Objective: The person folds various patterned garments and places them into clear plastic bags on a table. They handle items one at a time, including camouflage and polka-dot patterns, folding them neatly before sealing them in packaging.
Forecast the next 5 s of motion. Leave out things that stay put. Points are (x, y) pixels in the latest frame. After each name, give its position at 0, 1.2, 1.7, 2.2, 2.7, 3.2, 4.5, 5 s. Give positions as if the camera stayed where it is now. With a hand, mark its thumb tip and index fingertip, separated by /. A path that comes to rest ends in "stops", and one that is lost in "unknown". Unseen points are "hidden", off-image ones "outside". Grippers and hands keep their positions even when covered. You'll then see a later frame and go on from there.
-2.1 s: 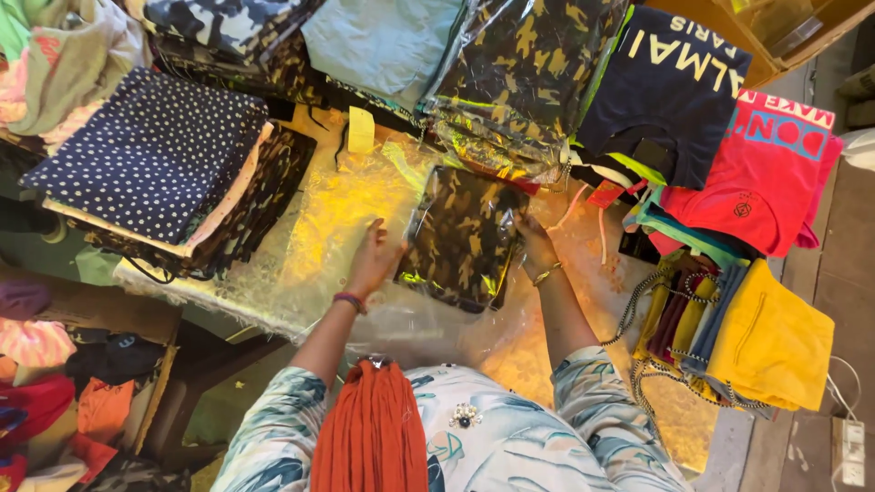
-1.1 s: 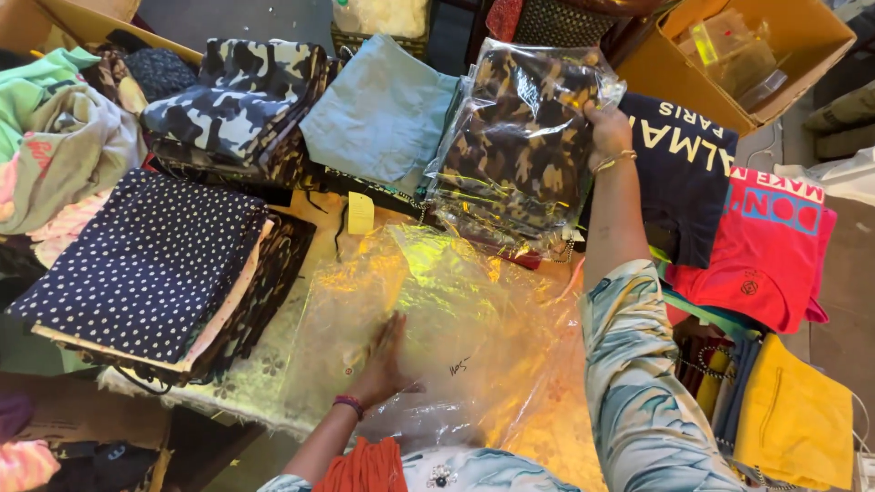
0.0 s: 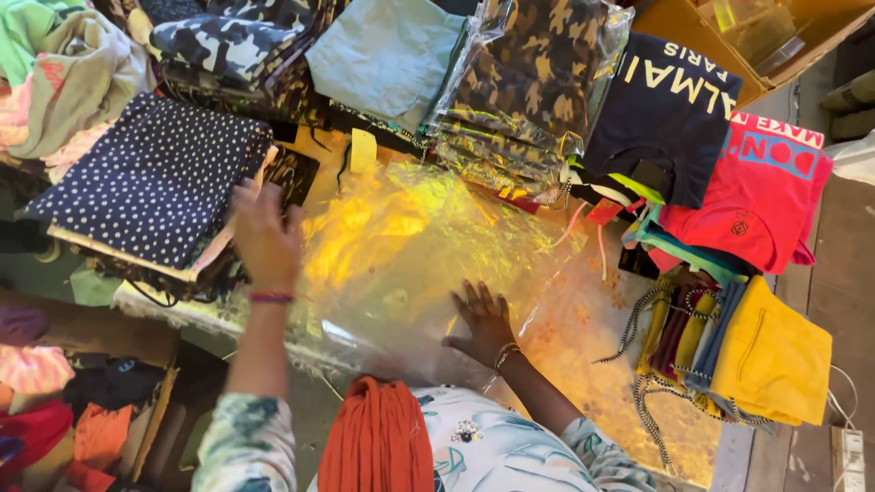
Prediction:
navy polka-dot garment: (153, 178) (316, 245) (462, 333) (429, 288) (459, 281) (467, 283) (497, 289) (502, 286)
clear plastic bag: hidden hidden hidden hidden hidden (374, 261) (316, 240) (349, 240)
left hand: (299, 214)/(272, 190) (313, 241)/(289, 237) (456, 330)/(451, 317) (402, 308)/(380, 283) (438, 343)/(427, 304) (412, 346)/(415, 332) (390, 281)/(372, 262) (416, 296)/(417, 289)
right hand: (444, 344)/(455, 293) (443, 339)/(453, 295) (465, 345)/(468, 313) (473, 289)/(482, 265) (448, 288)/(456, 269) (468, 287)/(467, 280) (493, 294)/(491, 286) (499, 291)/(498, 281)

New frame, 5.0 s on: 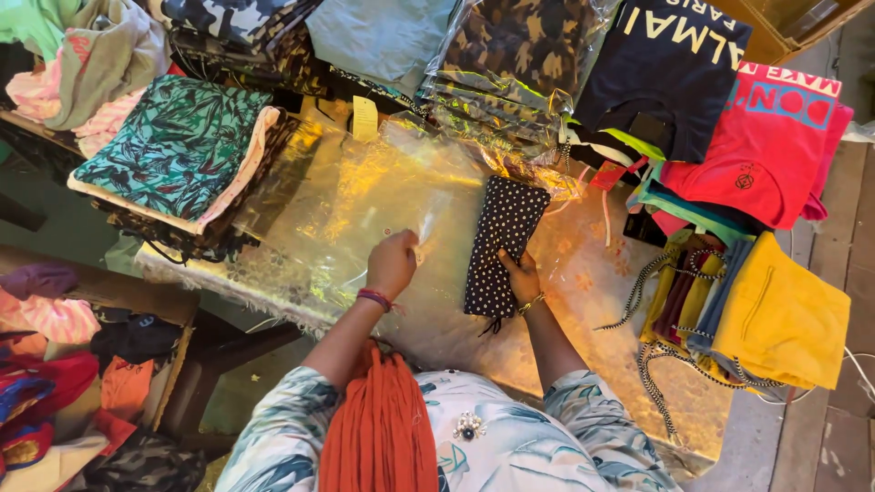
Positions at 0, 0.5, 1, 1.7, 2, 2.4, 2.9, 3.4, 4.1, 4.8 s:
navy polka-dot garment: (503, 246) (503, 247) (497, 244) (517, 255) (433, 311) (437, 306) (448, 282) (441, 254) (428, 254) (415, 263)
clear plastic bag: (349, 191) (317, 139) (392, 226) (384, 190) (412, 203) (392, 202) (407, 205) (420, 222) (420, 228) (414, 244)
left hand: (414, 250)/(415, 243) (286, 196)/(302, 204) (354, 284)/(338, 262) (393, 272)/(407, 247) (397, 254)/(409, 240) (417, 255)/(421, 246) (434, 287)/(448, 265) (441, 319)/(462, 293) (435, 336)/(461, 316) (396, 326)/(363, 276)
right hand: (500, 251)/(500, 242) (500, 251)/(499, 242) (493, 250)/(491, 243) (509, 264)/(514, 257) (453, 332)/(431, 308) (447, 315)/(439, 294) (461, 287)/(458, 278) (436, 277)/(449, 255) (408, 266)/(448, 221) (478, 305)/(487, 288)

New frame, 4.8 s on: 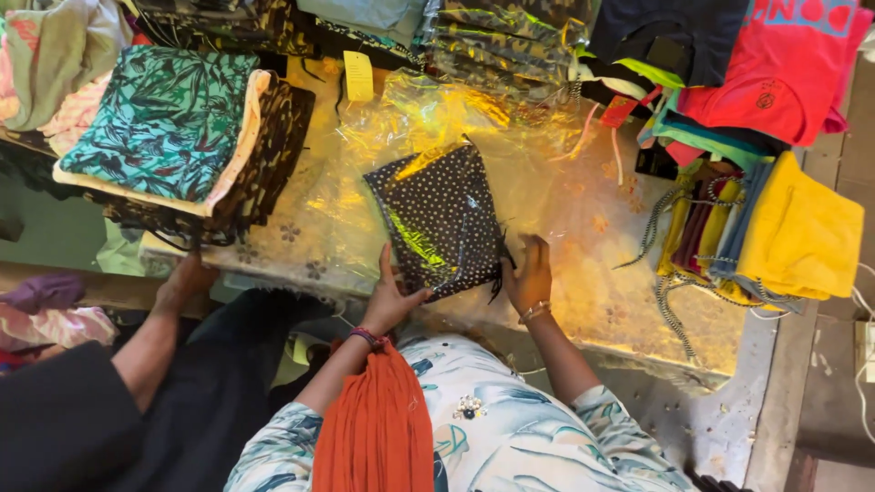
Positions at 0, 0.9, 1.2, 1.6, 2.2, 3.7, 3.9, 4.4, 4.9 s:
navy polka-dot garment: (437, 221) (447, 208) (463, 193) (458, 218) (498, 237) (473, 190) (473, 190) (473, 190) (474, 201)
clear plastic bag: (435, 202) (428, 192) (444, 184) (456, 218) (481, 238) (463, 203) (463, 204) (462, 197) (462, 196)
left hand: (424, 287)/(384, 240) (412, 258)/(401, 225) (388, 216)/(379, 191) (457, 323)/(461, 291) (476, 290)/(495, 264) (422, 294)/(435, 266) (412, 286)/(426, 262) (418, 270)/(419, 262) (414, 248)/(406, 245)
right hand: (505, 258)/(514, 241) (542, 182)/(538, 176) (553, 157)/(547, 150) (575, 213)/(574, 190) (617, 245)/(630, 211) (519, 279)/(511, 254) (522, 272)/(517, 253) (529, 269)/(525, 259) (533, 265)/(534, 251)

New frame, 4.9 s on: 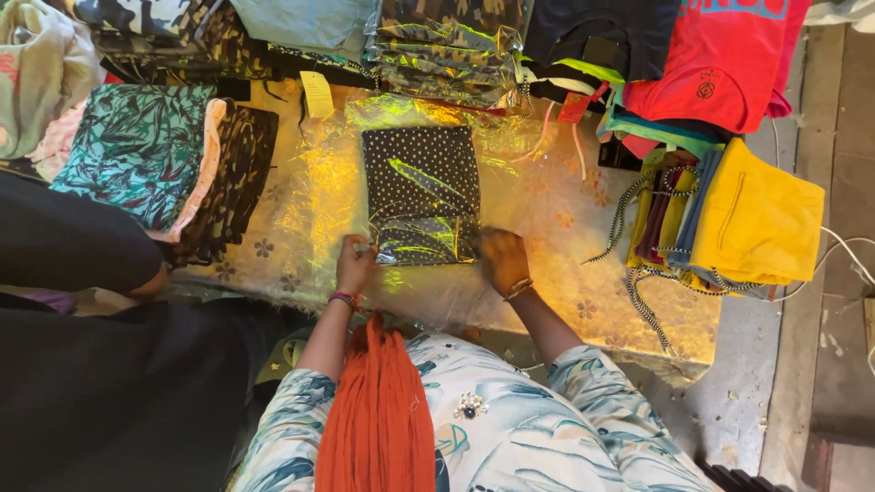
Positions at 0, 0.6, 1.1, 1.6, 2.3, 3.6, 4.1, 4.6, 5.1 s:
navy polka-dot garment: (422, 193) (410, 187) (406, 186) (420, 245) outside stops
clear plastic bag: (422, 193) (410, 186) (410, 185) (422, 246) outside outside stops
green leaf-print garment: (137, 150) (137, 150) (137, 150) (137, 150) (137, 150) (104, 144) (105, 136) (363, 172) (425, 204)
left hand: (375, 246)/(368, 244) (355, 233)/(349, 223) (345, 216)/(344, 207) (379, 191)/(367, 175) (363, 190)/(358, 179) (171, 133)/(137, 125) (104, 126)/(83, 136) (312, 134)/(319, 131) (401, 226)/(375, 198)
right hand: (487, 248)/(485, 234) (469, 263)/(454, 243) (465, 212)/(466, 205) (478, 196)/(483, 188) outside (441, 231)/(443, 201) (437, 238)/(446, 200) (450, 238)/(442, 226) (429, 209)/(457, 170)

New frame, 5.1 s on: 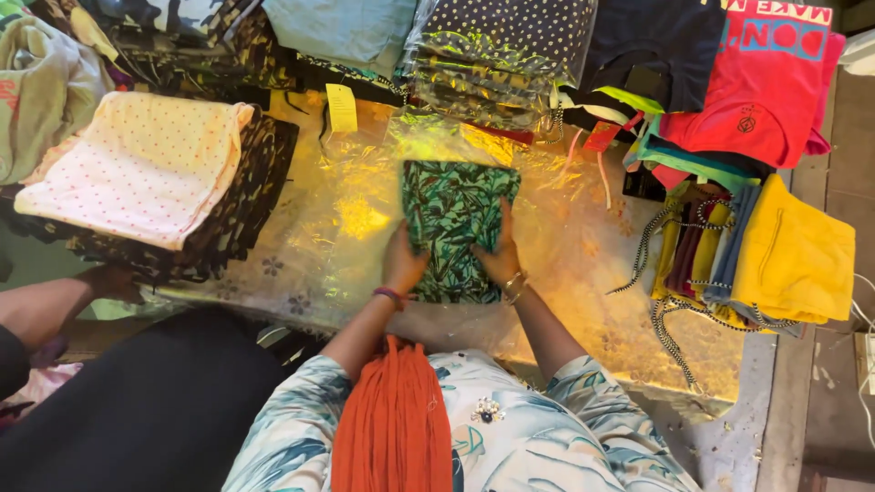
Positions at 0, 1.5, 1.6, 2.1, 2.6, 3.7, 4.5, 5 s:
green leaf-print garment: (458, 230) (514, 243) (521, 247) (524, 250) (518, 248) (524, 247) (532, 254) (532, 252)
clear plastic bag: hidden (401, 193) (401, 193) (398, 193) (397, 193) (387, 148) (406, 210) (391, 223)
left hand: (433, 251)/(408, 220) (403, 228)/(394, 193) (427, 243)/(420, 206) (435, 257)/(437, 252) (425, 221)/(427, 213) (442, 229)/(452, 217) (461, 216)/(446, 185) (360, 270)/(293, 267)
right hand: (470, 237)/(499, 199) (510, 244)/(508, 242) (517, 250)/(515, 247) (523, 255)/(522, 251) (519, 253)/(518, 249) (531, 251)/(528, 242) (530, 257)/(538, 255) (532, 256)/(536, 252)

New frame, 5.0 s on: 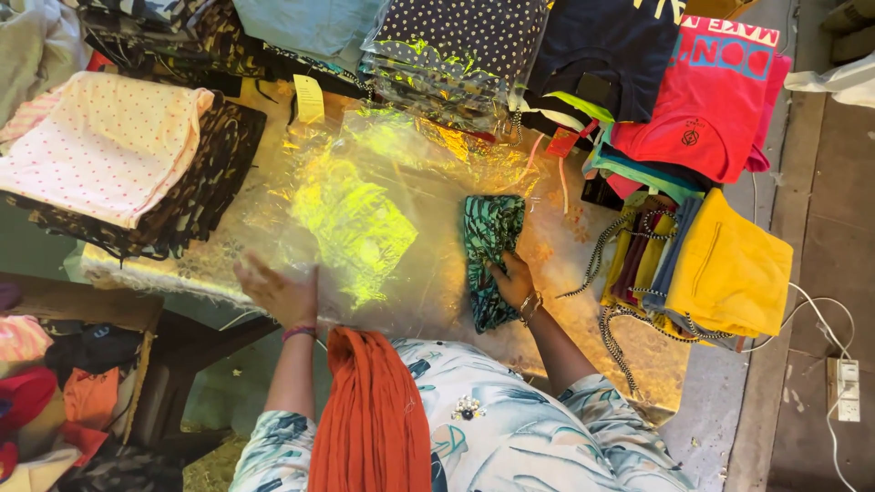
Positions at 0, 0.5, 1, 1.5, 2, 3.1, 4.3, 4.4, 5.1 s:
green leaf-print garment: (494, 260) (492, 266) (416, 293) (416, 288) (419, 261) (419, 236) (412, 241) (409, 239) (355, 204)
clear plastic bag: (349, 219) (340, 198) (379, 197) (358, 200) (380, 202) (397, 212) (410, 223) (408, 222) (358, 199)
left hand: (313, 262)/(241, 253) (334, 238)/(341, 222) (399, 255)/(403, 245) (398, 241)/(404, 225) (410, 260)/(423, 239) (400, 284)/(416, 260) (376, 284)/(372, 232) (371, 272)/(372, 227) (294, 215)/(285, 182)
right hand: (488, 262)/(493, 259) (488, 270)/(495, 266) (435, 321)/(425, 303) (425, 309)/(415, 294) (428, 276)/(425, 258) (407, 283)/(405, 255) (471, 262)/(477, 260) (467, 256)/(473, 261) (417, 163)/(421, 180)

